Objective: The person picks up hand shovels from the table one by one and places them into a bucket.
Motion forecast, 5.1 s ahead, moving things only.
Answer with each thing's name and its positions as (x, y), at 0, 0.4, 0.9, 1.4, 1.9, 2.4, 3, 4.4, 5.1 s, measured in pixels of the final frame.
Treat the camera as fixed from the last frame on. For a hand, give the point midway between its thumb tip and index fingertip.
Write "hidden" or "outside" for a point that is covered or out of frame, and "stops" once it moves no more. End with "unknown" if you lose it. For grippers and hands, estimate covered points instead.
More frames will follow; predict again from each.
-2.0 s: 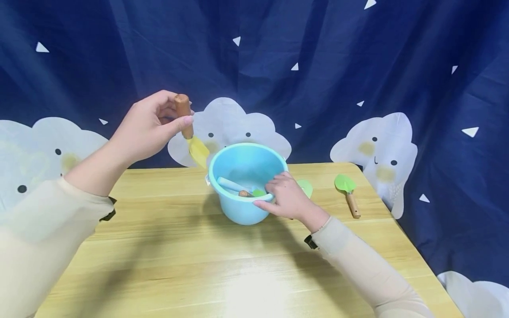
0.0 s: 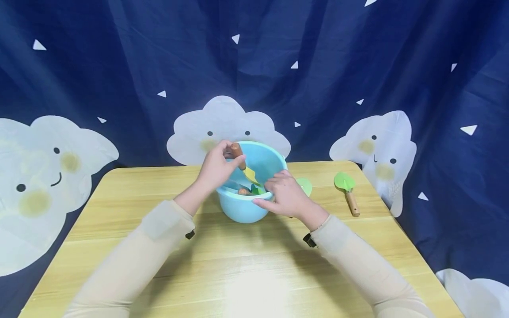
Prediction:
yellow shovel with brown wooden handle: (243, 166) (245, 170) (246, 175) (247, 179) stops
left hand: (240, 154) (241, 159) (243, 168) (243, 174) (244, 182) (243, 182) (242, 183) (233, 181) (236, 199)

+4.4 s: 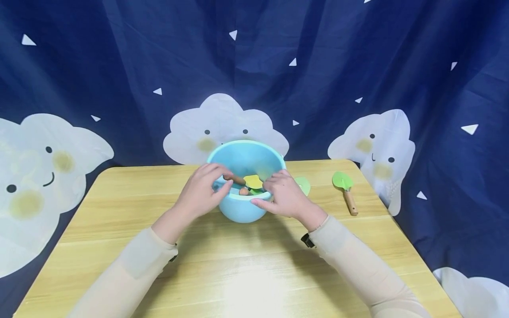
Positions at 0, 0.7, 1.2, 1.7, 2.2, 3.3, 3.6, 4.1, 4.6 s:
left hand: (231, 181) (234, 199) stops
right hand: (261, 201) (261, 201) (261, 201) (258, 200) (261, 184) (289, 187) (288, 196) (288, 204) (288, 210)

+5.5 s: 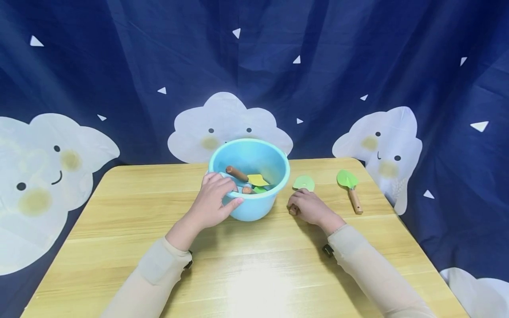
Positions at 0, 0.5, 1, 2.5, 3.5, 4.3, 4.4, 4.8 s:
pale green shovel with light wooden handle: (300, 193) (300, 193) (300, 192) (304, 190) (306, 191) (310, 182) (310, 179) (315, 173)
right hand: (290, 210) (291, 207) (293, 203) (299, 187) (306, 180) (313, 170) (314, 167) (319, 158)

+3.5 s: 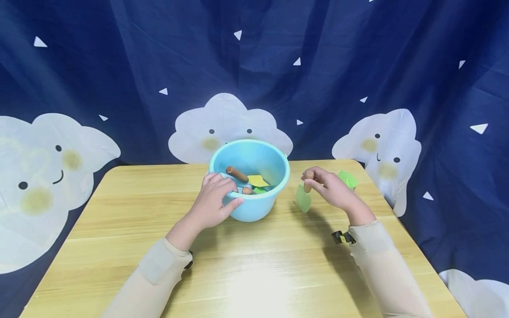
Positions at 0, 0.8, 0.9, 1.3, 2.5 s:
pale green shovel with light wooden handle: (305, 190) (310, 181) (311, 178) (316, 172) (325, 139)
right hand: (305, 181) (312, 170) (314, 168) (318, 159) (333, 125)

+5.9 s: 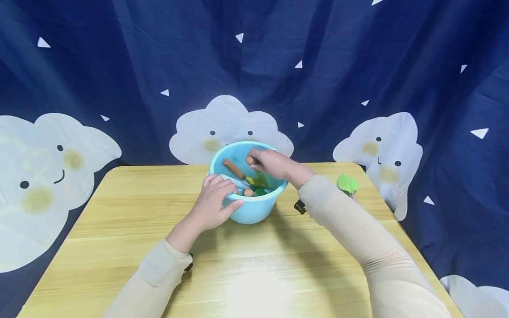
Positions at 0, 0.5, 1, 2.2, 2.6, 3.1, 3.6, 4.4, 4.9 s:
pale green shovel with light wooden handle: (258, 174) (257, 177) (254, 178) (247, 179) stops
right hand: (248, 166) (246, 171) (242, 175) (234, 180) (232, 183) (232, 183) (242, 175) (271, 160) (292, 154)

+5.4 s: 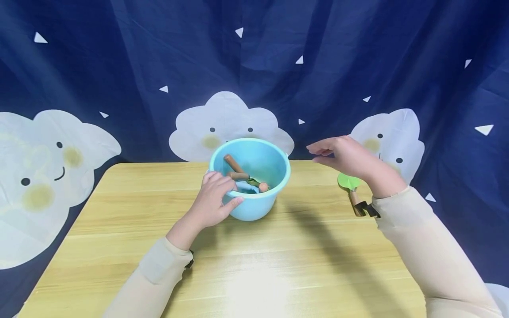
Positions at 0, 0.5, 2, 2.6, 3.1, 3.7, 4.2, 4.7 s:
right hand: (311, 157) (325, 164) (345, 182) (347, 185) (349, 188) (353, 198) (353, 202) (354, 204)

